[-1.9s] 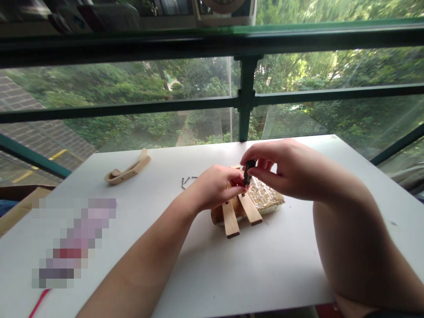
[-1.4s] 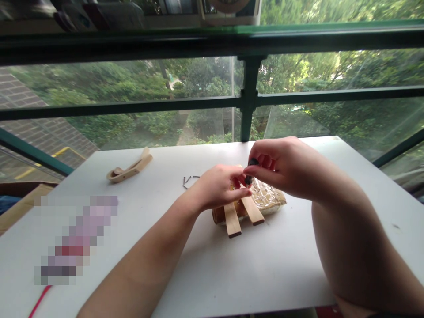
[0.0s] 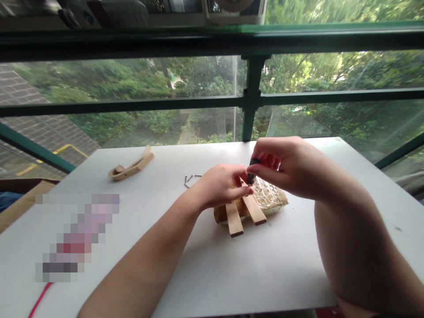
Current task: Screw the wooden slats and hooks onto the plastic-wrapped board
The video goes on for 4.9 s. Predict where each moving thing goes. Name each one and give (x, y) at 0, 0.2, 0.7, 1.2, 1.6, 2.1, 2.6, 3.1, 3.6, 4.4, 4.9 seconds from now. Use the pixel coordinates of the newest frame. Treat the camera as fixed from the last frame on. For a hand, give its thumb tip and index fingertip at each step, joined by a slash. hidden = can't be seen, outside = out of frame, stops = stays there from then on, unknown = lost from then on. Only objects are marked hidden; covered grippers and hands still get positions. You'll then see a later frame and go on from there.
right hand: (254, 170)/(259, 168) (251, 170)/(266, 168) (265, 170)/(246, 171) (253, 169)/(256, 169) (249, 168)/(270, 168) (267, 167)/(248, 168) (251, 168)/(261, 168) (260, 173)/(244, 170) (251, 167)/(252, 166) (264, 174)/(242, 171) (266, 168)/(248, 166)

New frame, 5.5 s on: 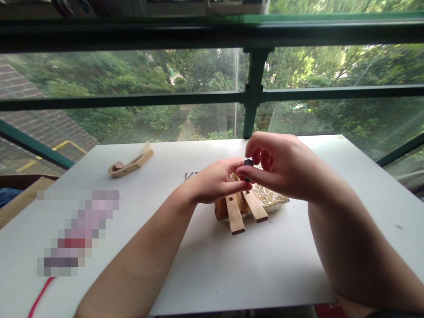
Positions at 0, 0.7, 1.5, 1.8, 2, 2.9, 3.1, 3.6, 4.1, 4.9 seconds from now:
right hand: (244, 170)/(254, 165) (249, 168)/(248, 168) (255, 173)/(243, 170) (262, 165)/(247, 167) (253, 167)/(249, 166) (241, 168)/(249, 166) (244, 170)/(248, 165) (255, 170)/(240, 168) (251, 170)/(253, 169) (261, 170)/(243, 170)

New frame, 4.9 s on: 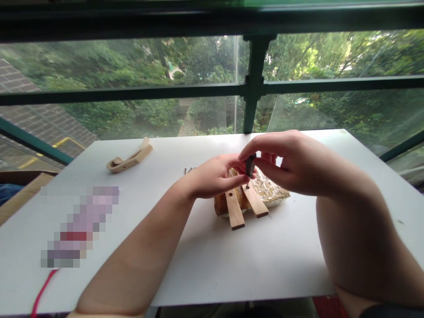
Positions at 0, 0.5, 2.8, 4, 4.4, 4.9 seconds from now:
short black-handled screwdriver: (250, 167) (252, 169) (253, 169) (256, 170) (258, 170) (256, 163)
left hand: (251, 180)/(256, 173) (243, 183)/(244, 181) (240, 185)/(244, 188) (265, 220)/(255, 186) (254, 212)/(251, 189) (254, 184)/(248, 181)
right hand: (261, 163)/(243, 164) (244, 170)/(247, 174) (245, 169)/(253, 176) (244, 169)/(252, 175) (246, 169)/(256, 175) (243, 164)/(253, 171)

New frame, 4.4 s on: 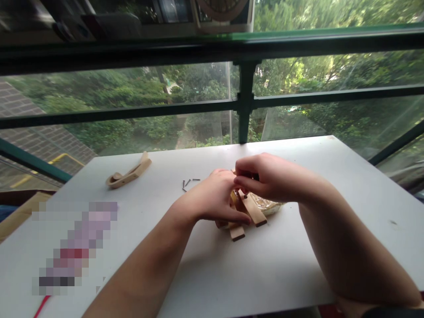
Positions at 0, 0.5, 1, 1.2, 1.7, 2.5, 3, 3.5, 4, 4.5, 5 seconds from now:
left hand: (250, 220)/(247, 198) (250, 193)/(244, 191) (249, 192)/(247, 193) (248, 190)/(248, 192) (257, 192)/(250, 179) (251, 191)/(251, 178) (250, 193)/(251, 185) (246, 188)/(252, 187) (252, 188)/(249, 185) (247, 186)/(254, 188) (254, 190)/(251, 182)
right hand: (240, 180)/(250, 185) (237, 175)/(247, 181) (262, 176)/(242, 176) (253, 172)/(247, 172) (240, 169)/(263, 170) (252, 173)/(262, 169) (258, 181)/(244, 180) (249, 176)/(265, 174) (249, 175)/(252, 172) (251, 173)/(247, 172) (244, 173)/(259, 172)

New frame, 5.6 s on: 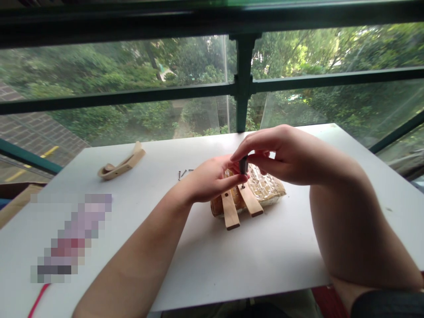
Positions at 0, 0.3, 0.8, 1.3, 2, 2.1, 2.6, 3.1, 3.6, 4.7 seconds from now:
right hand: (253, 161)/(236, 165) (247, 160)/(236, 160) (239, 158)/(257, 157) (242, 160)/(239, 156) (252, 158)/(243, 157) (249, 159)/(246, 158) (238, 158)/(256, 156) (254, 164)/(237, 165) (244, 166)/(245, 163) (234, 152)/(268, 154)

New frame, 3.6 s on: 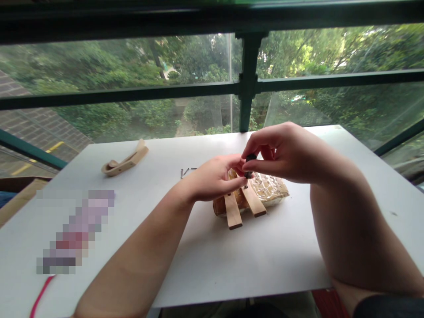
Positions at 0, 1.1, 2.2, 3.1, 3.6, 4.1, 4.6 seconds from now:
short black-handled screwdriver: (249, 168) (252, 165) (252, 167) (246, 169) (252, 187) (268, 215) (266, 229)
left hand: (247, 181)/(251, 174) (253, 182)/(250, 171) (251, 180)/(253, 174) (249, 183)/(252, 175) (251, 205)/(253, 197) (270, 261)/(260, 243) (218, 235)/(211, 215)
right hand: (247, 166)/(249, 163) (237, 152)/(271, 154) (248, 162)/(250, 162) (234, 163)/(258, 163) (233, 183)/(258, 187) (246, 215)/(255, 206) (240, 232)/(240, 206)

